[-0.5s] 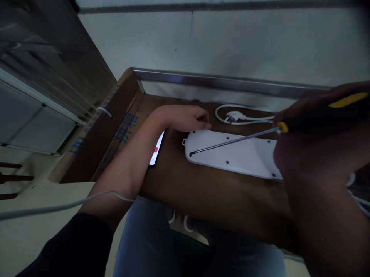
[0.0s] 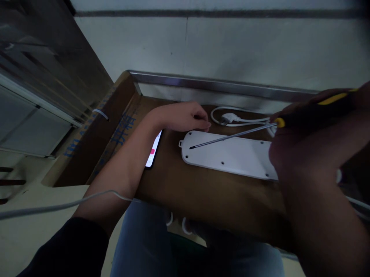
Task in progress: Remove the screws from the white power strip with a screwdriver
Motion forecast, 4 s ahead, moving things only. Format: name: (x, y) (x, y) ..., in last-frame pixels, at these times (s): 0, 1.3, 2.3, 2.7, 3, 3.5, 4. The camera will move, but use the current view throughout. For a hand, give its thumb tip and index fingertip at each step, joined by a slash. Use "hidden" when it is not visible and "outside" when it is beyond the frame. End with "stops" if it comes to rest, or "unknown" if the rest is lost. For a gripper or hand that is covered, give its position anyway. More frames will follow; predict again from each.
black and yellow screwdriver: (279, 123) (317, 110) (326, 108) (324, 107) (317, 102) (318, 108) (289, 126)
small dark screw: (191, 148) (208, 121) (215, 117) (219, 116) (214, 109) hidden hidden
left hand: (210, 127)/(204, 134) (215, 125)/(209, 129) (218, 123)/(213, 126) (218, 122)/(214, 123) (217, 115)/(209, 117) (221, 119)/(213, 116) (225, 89)/(212, 111)
right hand: outside/(338, 97) outside outside outside outside outside outside/(331, 107)

